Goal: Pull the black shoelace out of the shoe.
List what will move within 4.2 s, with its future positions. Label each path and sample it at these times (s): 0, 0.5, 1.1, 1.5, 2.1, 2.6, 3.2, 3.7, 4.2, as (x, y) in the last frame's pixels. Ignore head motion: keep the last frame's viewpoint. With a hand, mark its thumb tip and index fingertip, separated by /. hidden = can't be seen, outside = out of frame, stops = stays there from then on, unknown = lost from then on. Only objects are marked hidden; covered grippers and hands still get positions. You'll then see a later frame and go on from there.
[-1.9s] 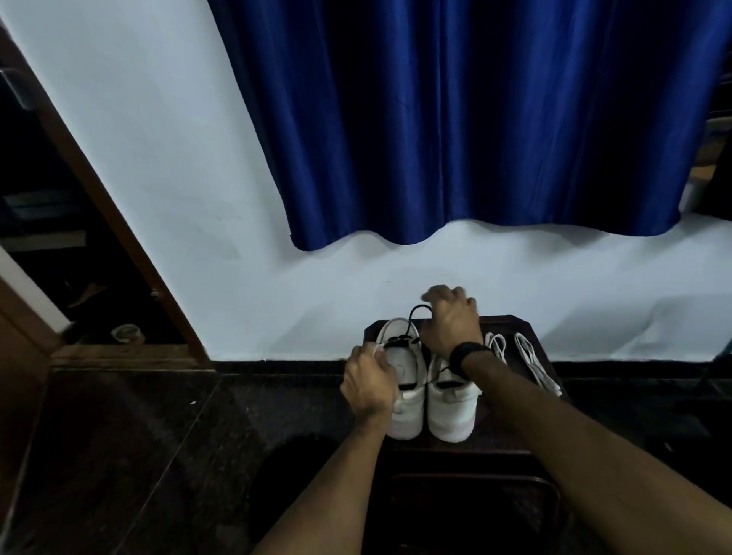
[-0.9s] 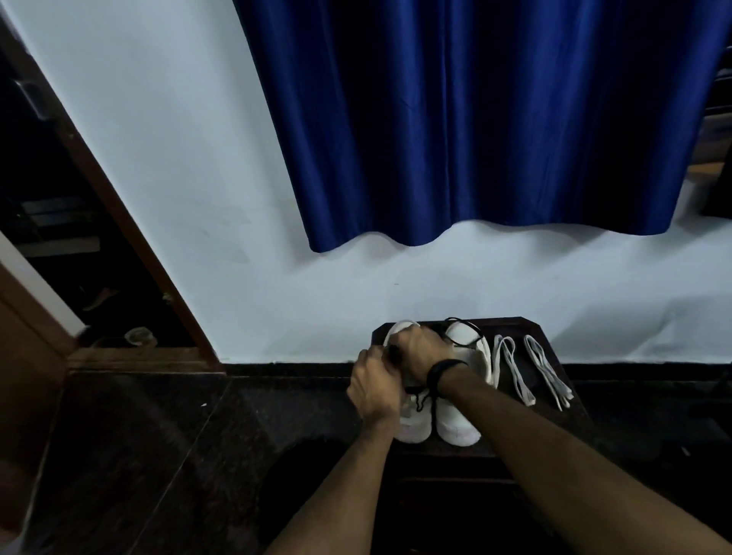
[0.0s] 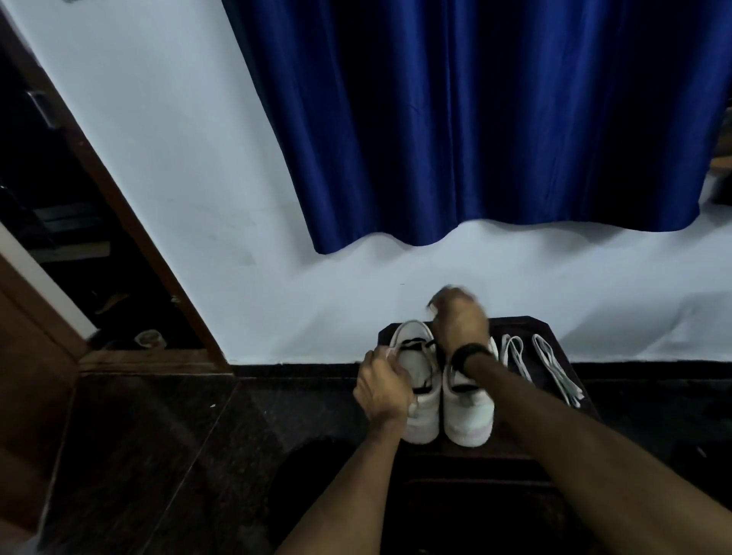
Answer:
black shoelace: (417, 341) (420, 347) (425, 347) (426, 312) (432, 333) (429, 342) (425, 344) (424, 337) (410, 312)
left hand: (392, 354)/(391, 350) (411, 361)/(412, 345) (413, 358)/(420, 345) (412, 306)/(412, 311) (418, 342)/(421, 339) (415, 344)/(414, 348) (418, 341)/(420, 348) (418, 325)/(427, 327) (393, 294)/(398, 296)
right hand: (445, 310)/(437, 304) (420, 345)/(419, 328) (428, 358)/(462, 300) (439, 361)/(448, 309) (436, 358)/(437, 326) (434, 355)/(438, 327) (436, 351)/(444, 342) (442, 356)/(445, 340) (444, 358)/(434, 340)

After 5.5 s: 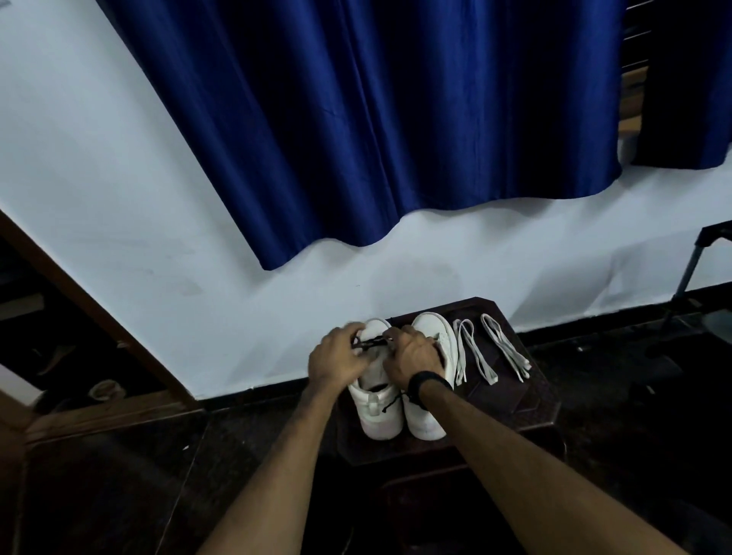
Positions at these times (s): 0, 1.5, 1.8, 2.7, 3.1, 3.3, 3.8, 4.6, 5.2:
black shoelace: (369, 342) (313, 293) (327, 313) (369, 333) (367, 339) (382, 311) (363, 342) (360, 342) (365, 329)
left hand: (375, 349)/(364, 333) (305, 302)/(311, 301) (313, 318)/(305, 313) (354, 356)/(355, 345) (353, 359)/(360, 352) stops
right hand: (390, 356)/(385, 338) (397, 354)/(390, 340) (397, 355)/(384, 337) (385, 312)/(385, 310) (370, 338)/(372, 334) (396, 287)/(389, 293) (365, 335)/(368, 327) (359, 326)/(360, 322) (365, 332)/(352, 309)

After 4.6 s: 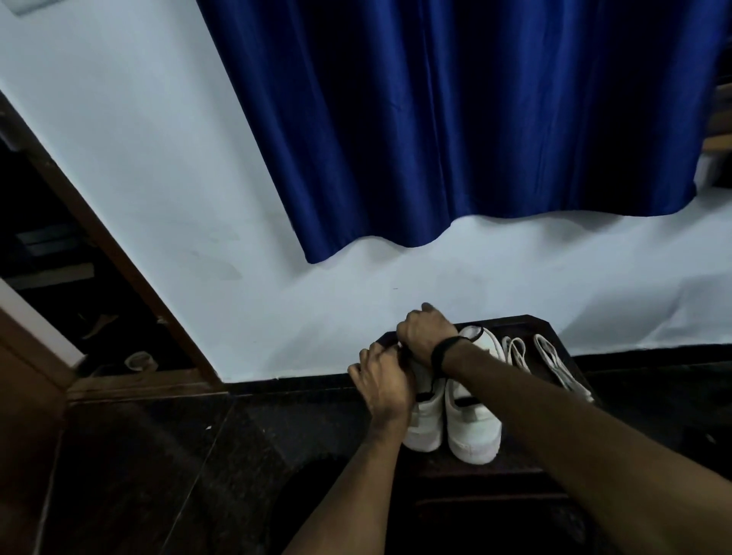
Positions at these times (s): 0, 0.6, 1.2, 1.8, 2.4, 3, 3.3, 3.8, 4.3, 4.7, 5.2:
black shoelace: (403, 349) (411, 336) (458, 303) (441, 375) (415, 344) (403, 302) (389, 290) (415, 343) (402, 298) (421, 346) (389, 286)
left hand: (398, 362)/(402, 354) (393, 365)/(398, 358) (397, 363)/(399, 356) (415, 345)/(414, 342) (410, 333)/(405, 345) (392, 288)/(394, 288) (361, 261)/(366, 272) (404, 331)/(415, 312) (382, 278)/(393, 277) (425, 344)/(405, 346) (378, 263)/(376, 261)
right hand: (404, 332)/(404, 328) (411, 340)/(398, 314) (472, 260)/(465, 257) (424, 338)/(431, 330) (427, 347)/(438, 337) (439, 346)/(444, 340) (442, 348)/(444, 334) (429, 354)/(440, 340) (437, 358)/(441, 342) stops

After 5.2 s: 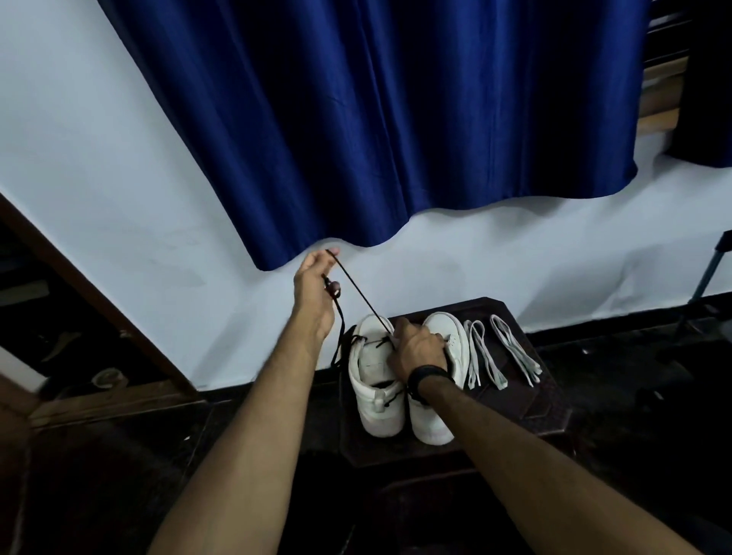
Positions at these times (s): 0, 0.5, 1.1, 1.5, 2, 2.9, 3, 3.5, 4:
black shoelace: (343, 280) (379, 337) (350, 339) (358, 346) (357, 297) (360, 290) (352, 275) (371, 296) (371, 307)
left hand: (331, 259)/(328, 258) (373, 338)/(366, 335) (344, 330)/(303, 315) (352, 352)/(352, 364) (353, 362)/(357, 368) (344, 271)/(356, 267) (360, 310)/(356, 300) (346, 320)/(354, 321) (368, 338)/(364, 326)
right hand: (399, 345)/(399, 332) (402, 345)/(403, 330) (403, 345)/(402, 332) (373, 340)/(371, 332) (366, 270)/(368, 279) (360, 316)/(354, 327) (365, 303)/(358, 316) (379, 268)/(361, 270) (384, 303)/(365, 302)

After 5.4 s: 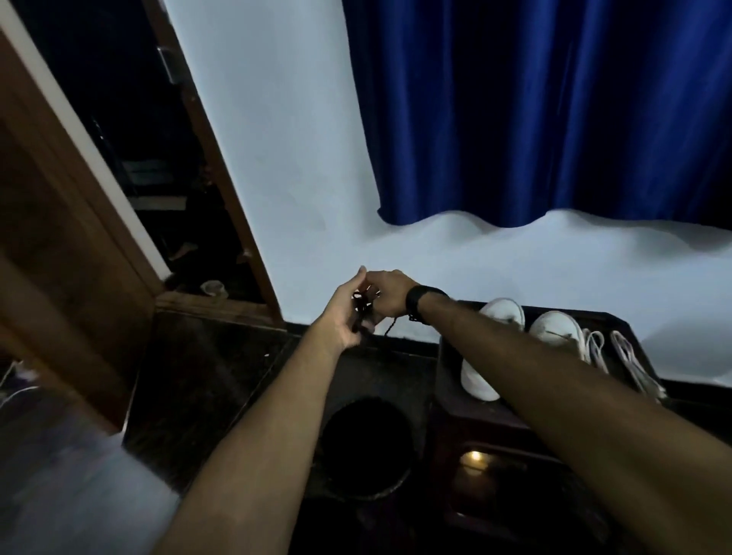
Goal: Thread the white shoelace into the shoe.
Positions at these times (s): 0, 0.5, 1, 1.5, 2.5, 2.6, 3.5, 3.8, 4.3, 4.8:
black shoelace: (364, 304) (357, 372) (358, 405) hidden hidden hidden hidden hidden hidden hidden
white shoelace: (595, 349) (595, 349) (595, 349) (595, 349) (595, 349) (595, 349) (583, 357) (611, 349) (579, 301) (577, 289)
white sneaker: (494, 338) (494, 338) (494, 338) (494, 338) (508, 341) (508, 340) (543, 342) (616, 382) stops
left hand: (369, 266)/(381, 291) (363, 362)/(364, 369) (356, 383)/(356, 412) (415, 330)/(418, 339) (522, 339)/(502, 339) (522, 337)/(499, 338) (521, 334)/(498, 340) (574, 323)/(562, 334) (590, 278)/(607, 289) (595, 253)/(621, 282)
right hand: (376, 306)/(361, 294) (371, 362)/(370, 363) (367, 405)/(366, 405) (420, 329)/(413, 322) (550, 347)/(564, 330) (553, 340)/(563, 334) (600, 385)/(585, 377) (634, 351)/(621, 338) (620, 322)/(613, 305) (619, 301)/(614, 266)

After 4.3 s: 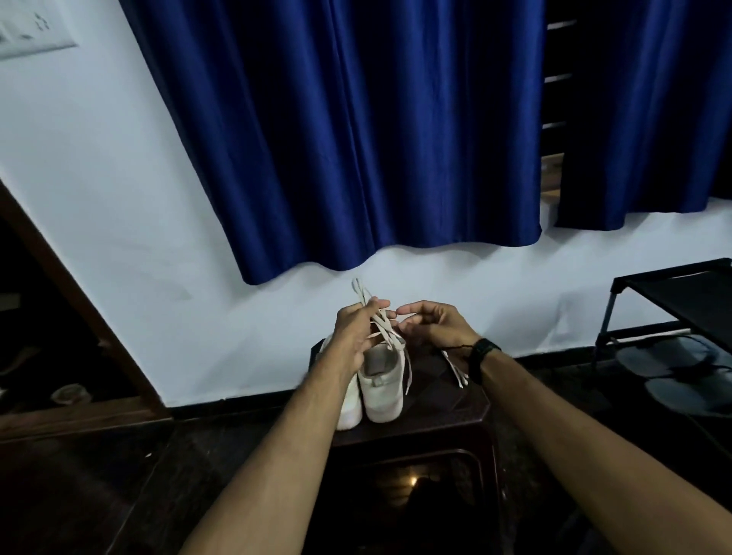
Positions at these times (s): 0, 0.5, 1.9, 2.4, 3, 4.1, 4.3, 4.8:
white shoelace: (379, 319) (367, 312) (356, 280) (368, 323) (382, 338) (365, 303) (350, 336) (346, 308)
left hand: (377, 301)/(391, 306) (367, 283)/(390, 301) (351, 273)/(355, 281) (357, 285)/(357, 286) (343, 270)/(350, 276) (331, 254)/(336, 256) (337, 260)/(336, 264) (345, 295)/(343, 305)
right hand: (403, 329)/(399, 317) (398, 313)/(392, 288) (379, 325)/(375, 333) (408, 305)/(400, 298) (416, 284)/(412, 293) (400, 314)/(395, 322) (406, 311)/(391, 305) (409, 308)/(408, 318)

